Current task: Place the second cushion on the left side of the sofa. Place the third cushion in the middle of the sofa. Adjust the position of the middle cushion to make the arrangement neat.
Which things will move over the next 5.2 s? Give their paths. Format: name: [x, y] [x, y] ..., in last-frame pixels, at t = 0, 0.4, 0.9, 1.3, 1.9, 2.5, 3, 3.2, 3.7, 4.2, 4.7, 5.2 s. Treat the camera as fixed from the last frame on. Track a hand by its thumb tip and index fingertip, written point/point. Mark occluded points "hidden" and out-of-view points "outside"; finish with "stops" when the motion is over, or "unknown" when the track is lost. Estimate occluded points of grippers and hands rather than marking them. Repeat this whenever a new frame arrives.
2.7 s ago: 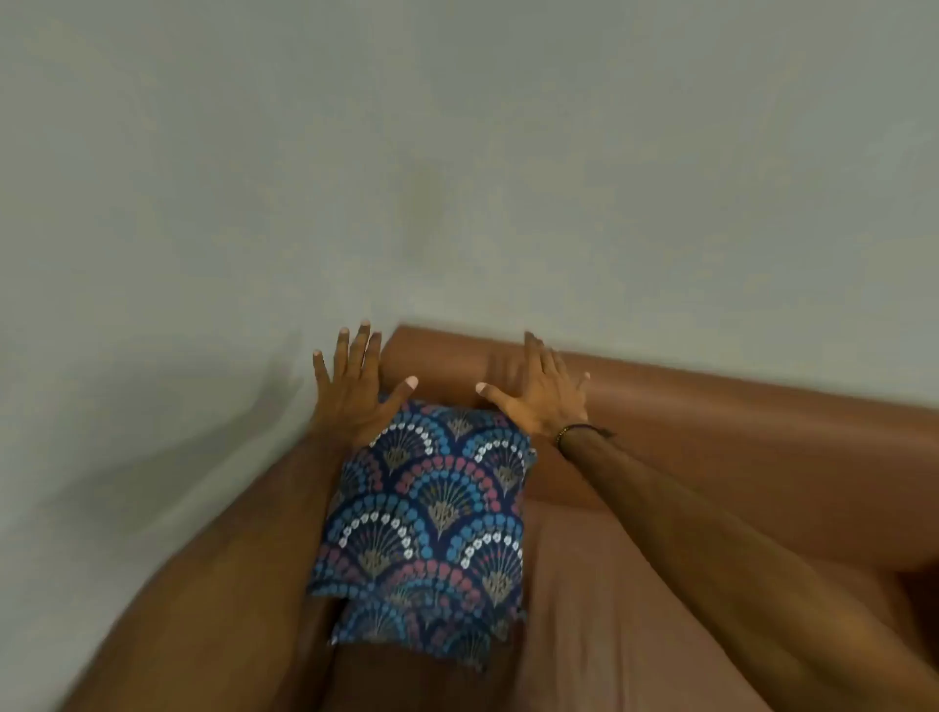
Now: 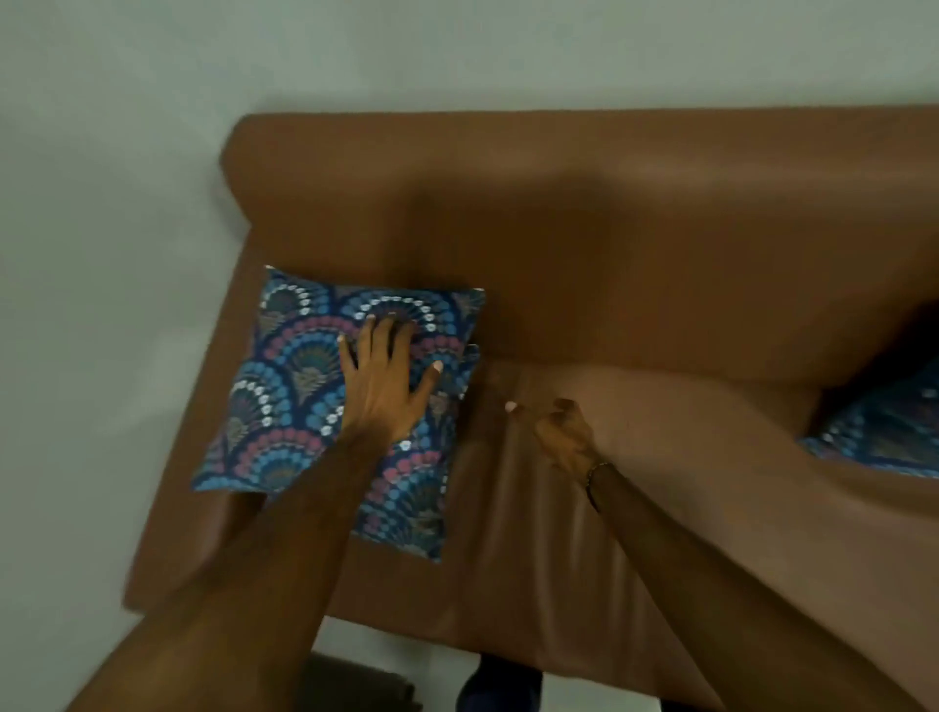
blue fan-patterned cushion: [340, 389] [366, 398] [605, 350] [669, 368] [748, 371] [748, 371] [748, 371] [748, 371] [675, 360] [656, 356] [620, 350] [620, 350]
blue fan-patterned cushion: [406, 499] [406, 499] [406, 499] [406, 499] [383, 439] [396, 322] [388, 324] [364, 338] stops
blue fan-patterned cushion: [892, 418] [892, 418] [892, 418] [892, 418] [892, 418] [892, 418] [892, 418] [892, 418] [892, 418] [892, 418] [892, 418] outside
left hand: [425, 362]/[397, 331] [319, 340]/[253, 327] [549, 373]/[494, 315] [619, 397]/[574, 350] [365, 390]/[309, 369] [314, 354]/[260, 308] [333, 375]/[280, 354] [412, 409]/[373, 389] [627, 395]/[569, 322] [625, 389]/[559, 351] outside/[894, 406] outside

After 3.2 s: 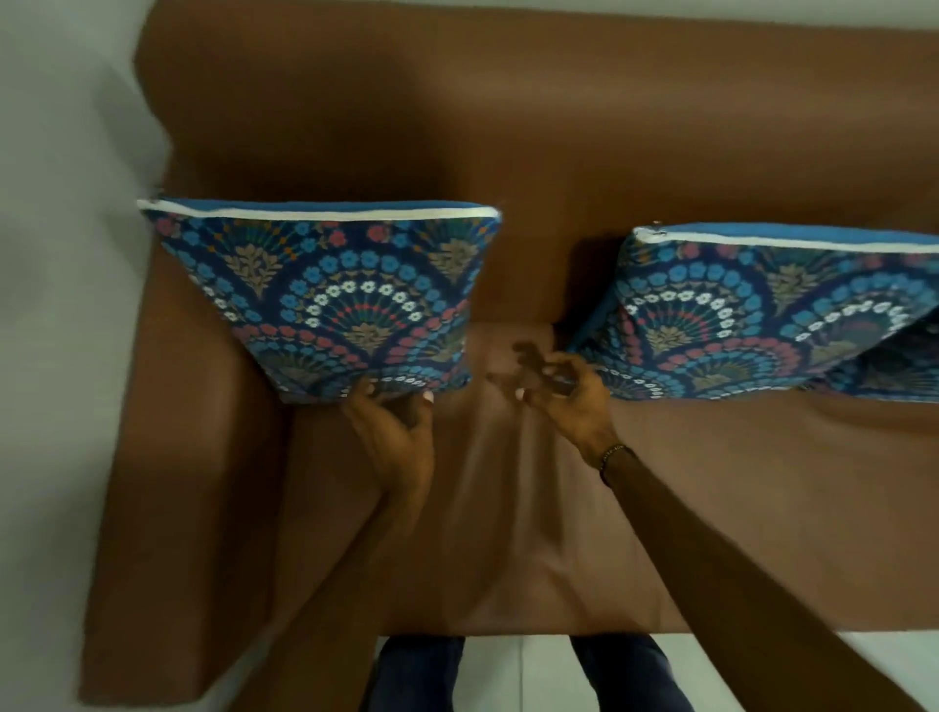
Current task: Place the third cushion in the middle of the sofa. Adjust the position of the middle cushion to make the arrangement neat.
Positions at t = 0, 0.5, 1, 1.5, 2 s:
blue fan-patterned cushion: [756, 313] [682, 312] [674, 310] [651, 308] [651, 308]
blue fan-patterned cushion: [888, 370] [888, 370] [888, 370] [888, 370] outside
left hand: [443, 398]/[389, 380] [688, 358]/[616, 282] [687, 353]/[605, 316] outside/[925, 345] outside
right hand: [541, 404]/[554, 371] [822, 366]/[877, 304] [805, 370]/[852, 319] outside outside

